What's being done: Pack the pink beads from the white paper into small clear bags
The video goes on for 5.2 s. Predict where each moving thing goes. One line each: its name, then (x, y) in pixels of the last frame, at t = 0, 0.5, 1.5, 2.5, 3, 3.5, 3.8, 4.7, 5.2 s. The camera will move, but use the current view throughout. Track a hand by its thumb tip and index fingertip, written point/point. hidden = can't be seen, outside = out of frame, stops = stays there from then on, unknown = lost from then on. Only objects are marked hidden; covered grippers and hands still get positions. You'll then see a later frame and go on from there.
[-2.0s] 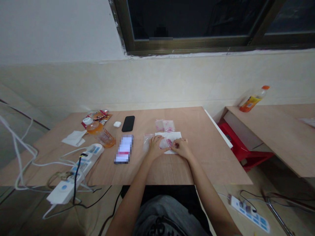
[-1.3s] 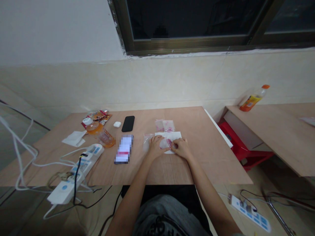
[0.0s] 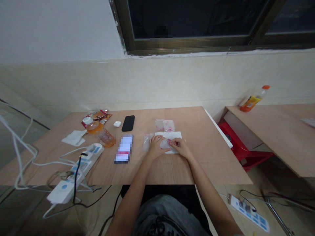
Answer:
small clear zip bag: (164, 144) (164, 144) (164, 144) (164, 144) (168, 145) (167, 147) (167, 148) (167, 151) (168, 148)
left hand: (169, 149)/(165, 139) (169, 149)/(165, 139) (169, 149)/(165, 139) (168, 145)/(165, 137) (165, 140)/(163, 141) (163, 140)/(163, 143) (164, 142)/(164, 145) (169, 143)/(168, 146) (165, 141)/(166, 147)
right hand: (170, 143)/(170, 144) (172, 141)/(172, 141) (171, 141)/(172, 142) (170, 142)/(171, 142) (172, 140)/(174, 136) (171, 141)/(173, 135) (170, 142)/(173, 135) (168, 144)/(168, 136) (169, 142)/(170, 136)

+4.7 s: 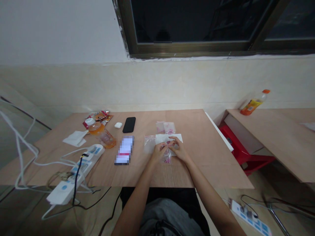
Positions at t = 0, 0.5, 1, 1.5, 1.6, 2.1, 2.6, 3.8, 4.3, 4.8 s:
small clear zip bag: (167, 153) (169, 151) (171, 125) (169, 125) stops
small clear zip bag: (149, 144) (149, 144) (149, 144) (149, 144) (149, 144) (149, 144) (149, 144) (153, 140) (163, 145) (163, 147)
left hand: (169, 145)/(168, 148) (166, 143)/(167, 149) (162, 140)/(168, 144) (163, 141)/(167, 144) (163, 141)/(168, 145) (164, 141)/(168, 145) (159, 141)/(159, 145) (157, 142)/(151, 134) (166, 149)/(162, 138) (167, 150)/(163, 139)
right hand: (168, 146)/(169, 138) (170, 144)/(170, 138) (176, 120)/(178, 114) (173, 119)/(173, 115) (173, 120)/(172, 116) (176, 131)/(175, 130) (174, 141)/(173, 141) (171, 143)/(171, 144) (172, 142)/(171, 143) (170, 143)/(169, 144)

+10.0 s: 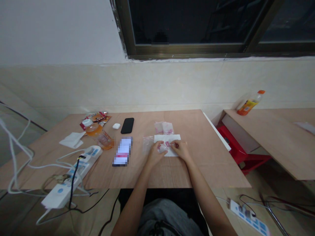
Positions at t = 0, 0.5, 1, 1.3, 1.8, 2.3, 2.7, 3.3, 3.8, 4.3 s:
small clear zip bag: (162, 147) (162, 148) (162, 148) (162, 148) (164, 149) (167, 159) (167, 159) (173, 163) (173, 165) (172, 162)
left hand: (166, 151)/(163, 143) (165, 151)/(164, 143) (166, 151)/(163, 143) (165, 151)/(163, 143) (166, 153)/(163, 142) (165, 153)/(164, 146) (166, 154)/(164, 147) (172, 161)/(173, 164) (170, 162)/(171, 164) (165, 160)/(166, 163)
right hand: (171, 146)/(171, 145) (170, 146)/(170, 146) (170, 145)/(170, 145) (168, 145)/(168, 147) (169, 150)/(169, 151) (171, 150)/(173, 150) (171, 151)/(172, 149) (176, 160)/(175, 161) (178, 161)/(179, 165) (180, 159)/(179, 161)

